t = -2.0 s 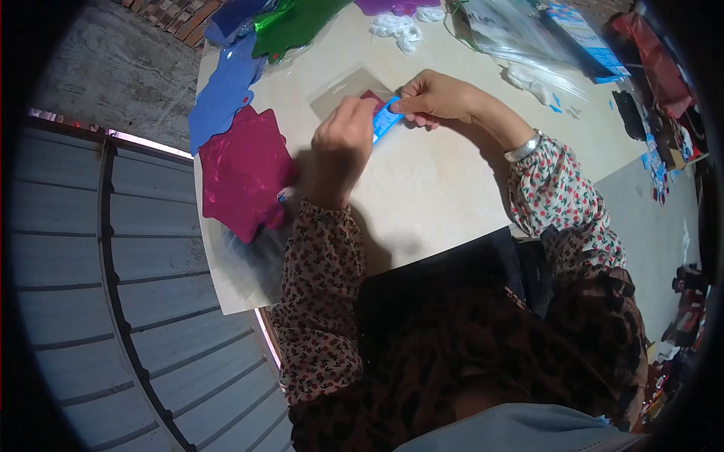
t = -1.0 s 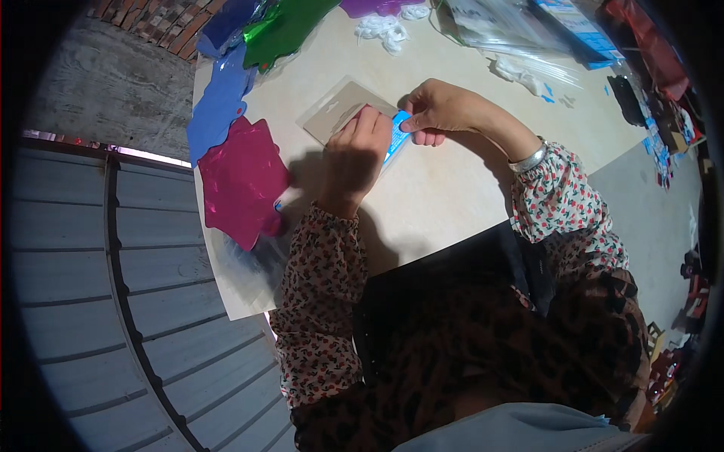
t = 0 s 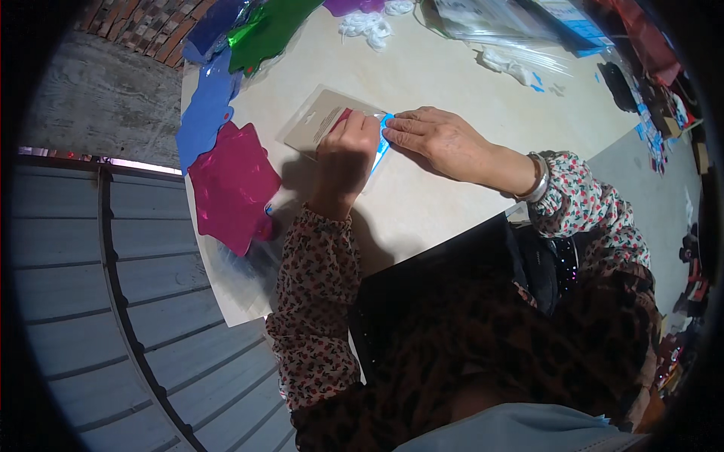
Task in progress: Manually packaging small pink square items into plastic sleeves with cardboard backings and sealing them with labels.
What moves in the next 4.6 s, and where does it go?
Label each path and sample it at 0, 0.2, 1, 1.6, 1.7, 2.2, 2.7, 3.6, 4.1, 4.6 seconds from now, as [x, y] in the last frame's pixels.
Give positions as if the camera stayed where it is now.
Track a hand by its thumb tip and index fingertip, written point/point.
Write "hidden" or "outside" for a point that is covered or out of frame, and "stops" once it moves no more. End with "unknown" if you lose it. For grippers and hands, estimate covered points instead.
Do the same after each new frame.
clear sleeve package with cardboard backing and pink foil square: [336, 130] [339, 132] [344, 133] [348, 133] [349, 133] [354, 134] [354, 135] [354, 138] [356, 136] [362, 140]
left hand: [367, 132]/[368, 134] [372, 135]/[371, 139] [373, 140]/[376, 139] [380, 140]/[382, 137] [381, 137]/[384, 137] [384, 141]/[389, 142] [381, 144]/[386, 145] [390, 144]/[391, 146] [392, 148]/[394, 148] [397, 166]/[406, 153]
right hand: [405, 147]/[390, 133] [406, 148]/[394, 136] [408, 141]/[392, 133] [414, 146]/[407, 137] [415, 145]/[408, 137] [420, 148]/[413, 142] [420, 149]/[413, 143] [417, 152]/[412, 140] [418, 155]/[410, 144] [414, 156]/[414, 149]

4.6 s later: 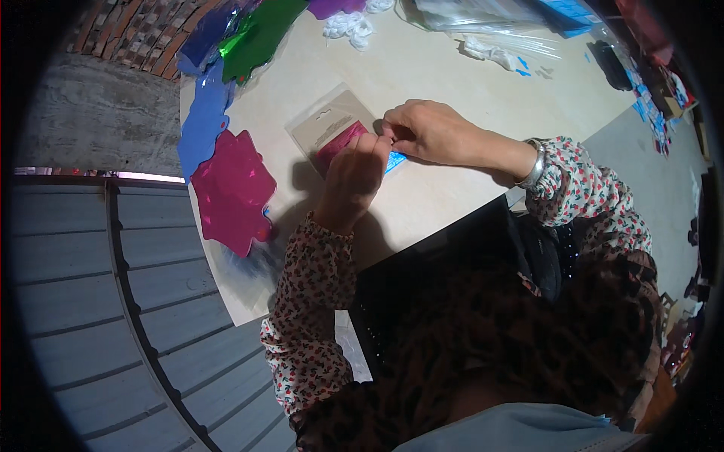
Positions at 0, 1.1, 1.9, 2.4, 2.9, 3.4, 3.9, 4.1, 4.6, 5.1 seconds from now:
clear sleeve package with cardboard backing and pink foil square: [344, 134] [332, 149] [332, 147] [331, 144] [338, 135] [345, 129] [344, 129] [348, 127] [344, 127] [339, 132]
left hand: [381, 157]/[388, 143] [419, 193]/[395, 163] [400, 182]/[381, 156] [398, 181]/[383, 163] [395, 179]/[381, 158] [388, 177]/[371, 160] [349, 174]/[336, 158] [338, 168]/[328, 147] [340, 180]/[333, 158] [366, 174]/[354, 154]
right hand: [398, 146]/[398, 138] [390, 152]/[383, 141] [395, 147]/[389, 135] [391, 147]/[385, 133] [390, 146]/[381, 130] [395, 148]/[390, 135] stops

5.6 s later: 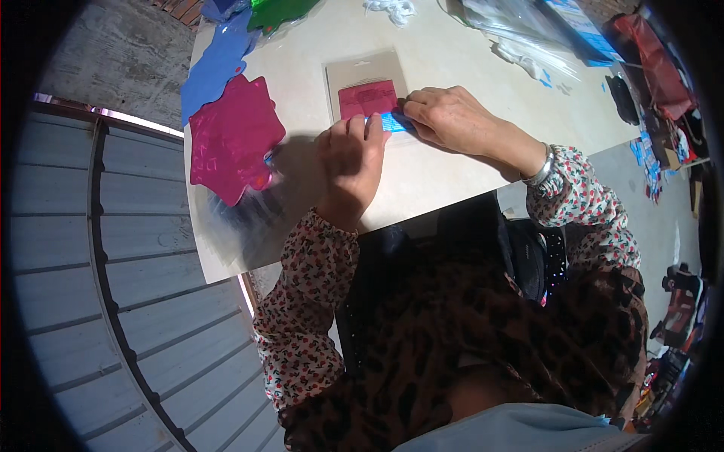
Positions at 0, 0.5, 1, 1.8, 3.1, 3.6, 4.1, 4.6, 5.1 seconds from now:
clear sleeve package with cardboard backing and pink foil square: [366, 95] [362, 97] [354, 110] [359, 175] [393, 140] [389, 212] [394, 329] [404, 325] [398, 297]
left hand: [387, 134]/[377, 117] [380, 135]/[380, 121] [379, 150]/[380, 130] [365, 232]/[361, 201] [417, 207]/[413, 176] [447, 275]/[442, 252] [403, 356]/[438, 327] [408, 355]/[446, 323] [385, 327]/[436, 303]
right hand: [417, 120]/[416, 113] [417, 121]/[416, 111] [415, 122]/[425, 120] [441, 203]/[423, 198] [488, 171]/[477, 157] [480, 247]/[464, 235] [476, 327]/[452, 309] [481, 330]/[460, 311] [463, 312]/[445, 302]

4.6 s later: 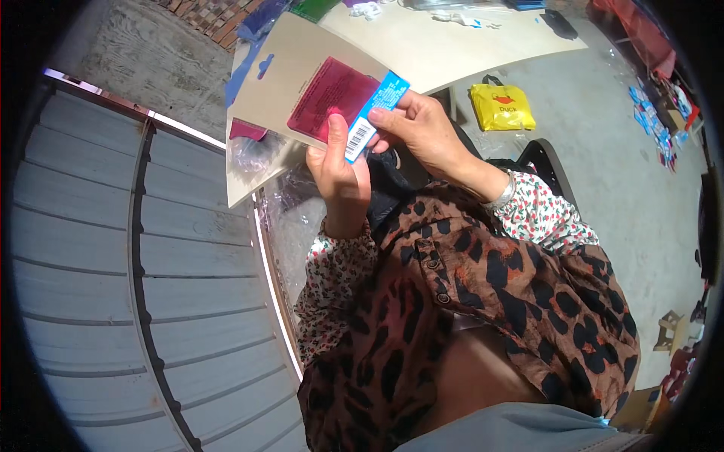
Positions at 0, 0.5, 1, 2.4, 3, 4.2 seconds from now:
clear sleeve package with cardboard backing and pink foil square: [317, 90] [322, 96] [310, 94] [314, 83] [320, 78] [289, 86]
left hand: [323, 115]/[354, 116] [315, 110]/[352, 115] [300, 112]/[342, 114] [347, 117]/[347, 97] [360, 120]/[348, 101] [346, 110]/[325, 94]
right hand: [373, 112]/[365, 114] [369, 117]/[364, 123] [356, 115]/[349, 122] [379, 94]/[373, 89] [391, 96]/[382, 85] [391, 87]/[386, 76]

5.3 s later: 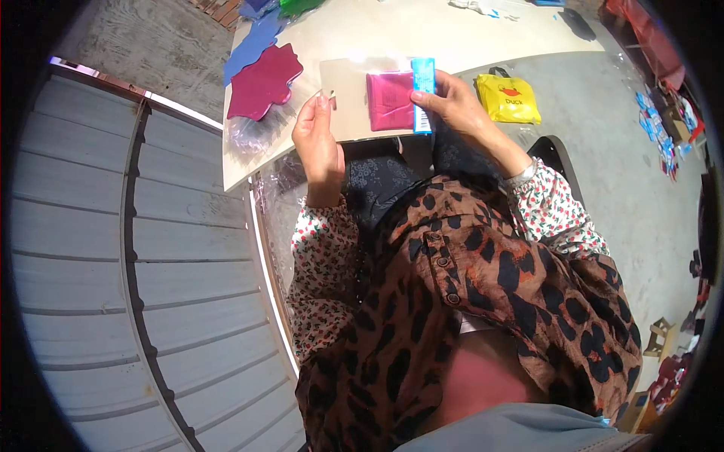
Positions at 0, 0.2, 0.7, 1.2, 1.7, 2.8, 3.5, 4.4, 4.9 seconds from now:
clear sleeve package with cardboard backing and pink foil square: [377, 98] [383, 96] [372, 45] [359, 38] [361, 43] [353, 35] [355, 30] [361, 29] [361, 31]
left hand: [318, 96]/[330, 88] [326, 88]/[335, 83] [327, 42]/[331, 42] [315, 35]/[324, 37] [325, 50]/[330, 52] [319, 44]/[331, 45] [328, 46]/[331, 47] [326, 36]/[333, 37] [331, 40]/[341, 37]
right hand: [412, 91]/[406, 79] [418, 83]/[413, 69] [396, 34]/[392, 27] [377, 28]/[373, 23] [383, 32]/[381, 27] [373, 33]/[372, 31] [375, 21]/[374, 18] [381, 19]/[380, 13] [381, 21]/[378, 17]

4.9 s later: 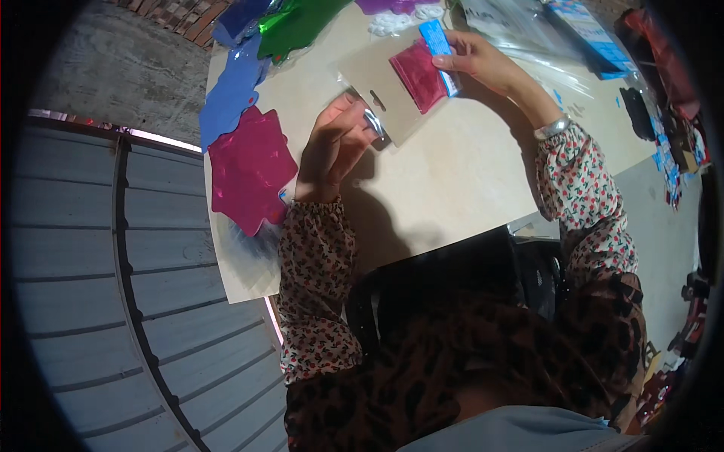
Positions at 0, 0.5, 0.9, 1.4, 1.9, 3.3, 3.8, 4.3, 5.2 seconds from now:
clear sleeve package with cardboard backing and pink foil square: [402, 81] [394, 88] [388, 77] [387, 72] [385, 52] [375, 80] [383, 73] [379, 82] [341, 56]
left hand: [356, 104]/[370, 95] [346, 103]/[366, 83] [335, 96]/[354, 77] [330, 86]/[344, 74] [340, 83]/[348, 81] [307, 75]/[321, 79] [324, 77]/[336, 78] [308, 80]/[321, 76] [348, 61]/[361, 53]
right hand: [431, 64]/[421, 52] [425, 70]/[415, 59] [421, 62]/[413, 53] [421, 58]/[417, 50] [421, 47]/[420, 38] [412, 65]/[407, 54] [419, 60]/[414, 47] [414, 66]/[407, 51] [387, 53]/[380, 51]

